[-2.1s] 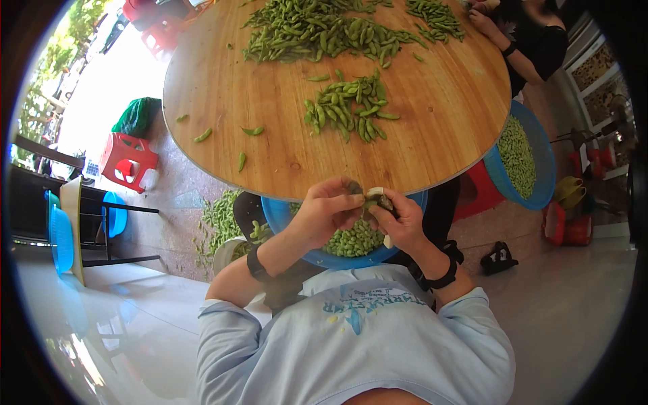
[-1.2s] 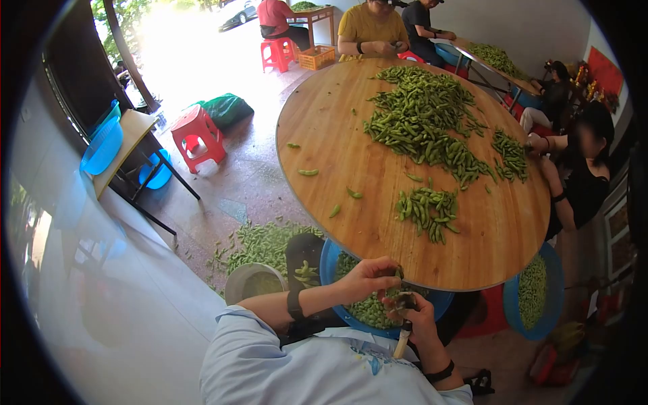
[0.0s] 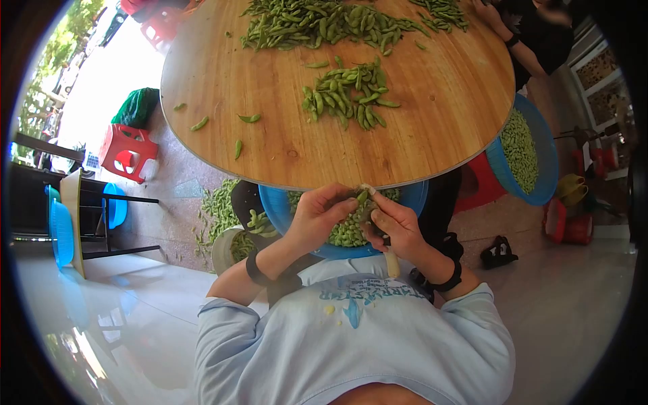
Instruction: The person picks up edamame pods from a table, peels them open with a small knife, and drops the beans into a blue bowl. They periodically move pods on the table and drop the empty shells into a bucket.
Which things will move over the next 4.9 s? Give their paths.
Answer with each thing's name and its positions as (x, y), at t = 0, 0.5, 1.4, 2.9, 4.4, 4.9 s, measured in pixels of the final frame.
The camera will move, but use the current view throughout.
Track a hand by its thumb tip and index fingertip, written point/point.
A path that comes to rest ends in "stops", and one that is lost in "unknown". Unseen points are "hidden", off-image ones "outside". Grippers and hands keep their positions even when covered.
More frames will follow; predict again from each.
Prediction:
small knife with cream handle: (387, 241) (374, 214) (388, 205) (384, 221) (380, 197) (365, 220)
green edamame pod: (238, 149) (238, 149) hidden (365, 166) (365, 185) hidden
left hand: (352, 204)/(356, 199) (356, 194)/(361, 196) (170, 138)/(170, 129) (352, 173)/(359, 168) (356, 203)/(359, 189) (253, 199)/(254, 191)
right hand: (376, 212)/(361, 189) (370, 212)/(363, 186) (378, 209)/(376, 191) (381, 185)/(363, 161) (365, 195)/(371, 170) (358, 223)/(358, 206)

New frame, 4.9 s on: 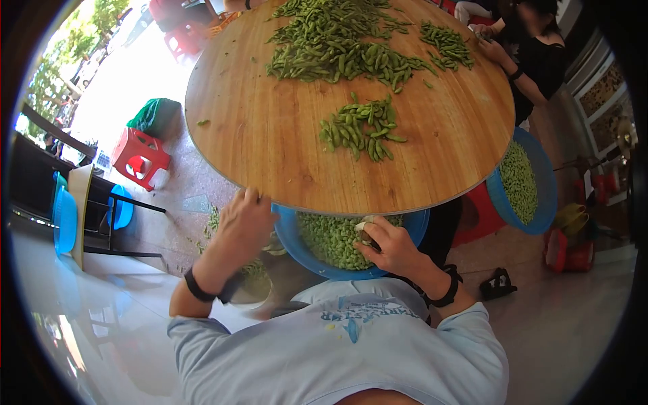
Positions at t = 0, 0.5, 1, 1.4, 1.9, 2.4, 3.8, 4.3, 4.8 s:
small knife with cream handle: (371, 241) (374, 232) (389, 230) (383, 237) (374, 222) (388, 221) (391, 234) (394, 240) (388, 240)
green edamame pod: hidden (333, 139) (375, 181) (369, 192) (364, 208) hidden hidden hidden hidden
left hand: (271, 215)/(272, 207) (333, 127)/(328, 130) (363, 185)/(368, 177) (357, 197)/(358, 191) (365, 204)/(370, 208) (298, 175)/(313, 162) (368, 191)/(374, 183) (371, 199)/(371, 187) (364, 195)/(369, 190)
right hand: (364, 244)/(364, 228) (365, 236)/(366, 220) (389, 197)/(378, 176) (381, 209)/(370, 183) (371, 222)/(371, 203) (379, 224)/(377, 206) (393, 199)/(379, 179) (394, 196)/(384, 193) (388, 204)/(377, 198)

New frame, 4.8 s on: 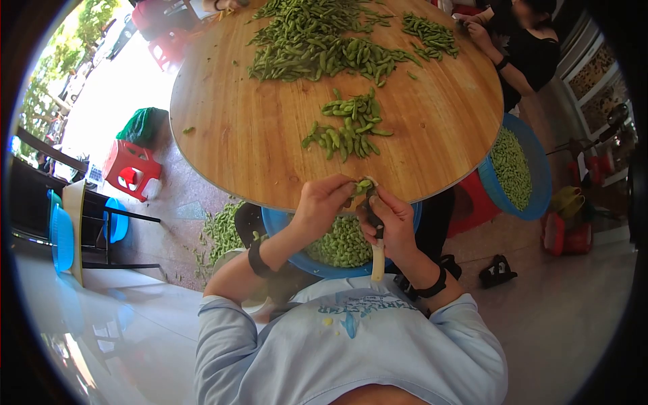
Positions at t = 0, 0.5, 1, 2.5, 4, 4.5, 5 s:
small knife with cream handle: (378, 237) (376, 209) (369, 217) (383, 228) (383, 252) (375, 248) (376, 213)
handful of edamame pods: (363, 187) (362, 206) (333, 206) (354, 203) (351, 205) (349, 202) (355, 206)
left hand: (351, 193)/(355, 187) (354, 215)/(359, 203) (337, 184)/(341, 168) (355, 220)/(354, 207) (350, 214)/(348, 196) (340, 194)/(349, 200) (346, 216)/(353, 202)
right hand: (375, 200)/(364, 195) (369, 207)/(372, 192) (350, 224)/(358, 205) (369, 207)/(364, 205) (375, 207)/(362, 206) (366, 212)/(353, 207) (358, 216)/(369, 190)

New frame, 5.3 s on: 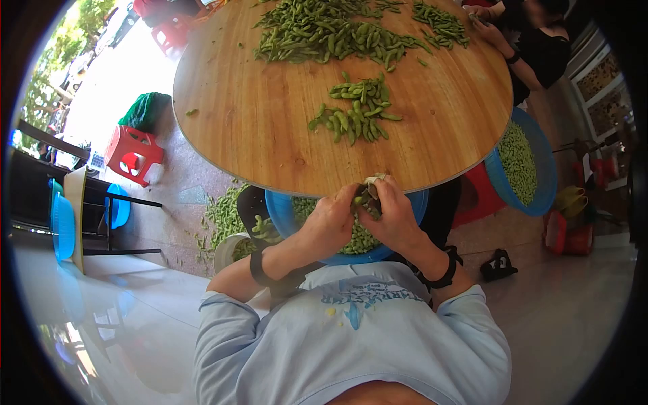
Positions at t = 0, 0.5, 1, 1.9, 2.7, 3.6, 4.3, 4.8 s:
small knife with cream handle: (374, 204) (380, 207) (394, 230) (386, 245) (390, 248) (374, 205) (353, 191) (361, 219)
handful of edamame pods: (360, 199) (341, 192) (342, 190) (357, 201) (362, 194) (358, 200) (248, 184) hidden
left hand: (348, 211)/(358, 191) (345, 202)/(349, 199) (350, 199)/(352, 197) (356, 212)/(355, 214) (357, 204)/(354, 197) (353, 213)/(357, 211) (242, 190)/(242, 186) (318, 111)/(311, 109)
right hand: (362, 208)/(371, 183) (376, 211)/(376, 196) (381, 205)/(373, 191) (372, 213)/(354, 200) (377, 202)/(364, 201) (367, 210)/(367, 192) (355, 193)/(356, 178) (352, 228)/(352, 209)

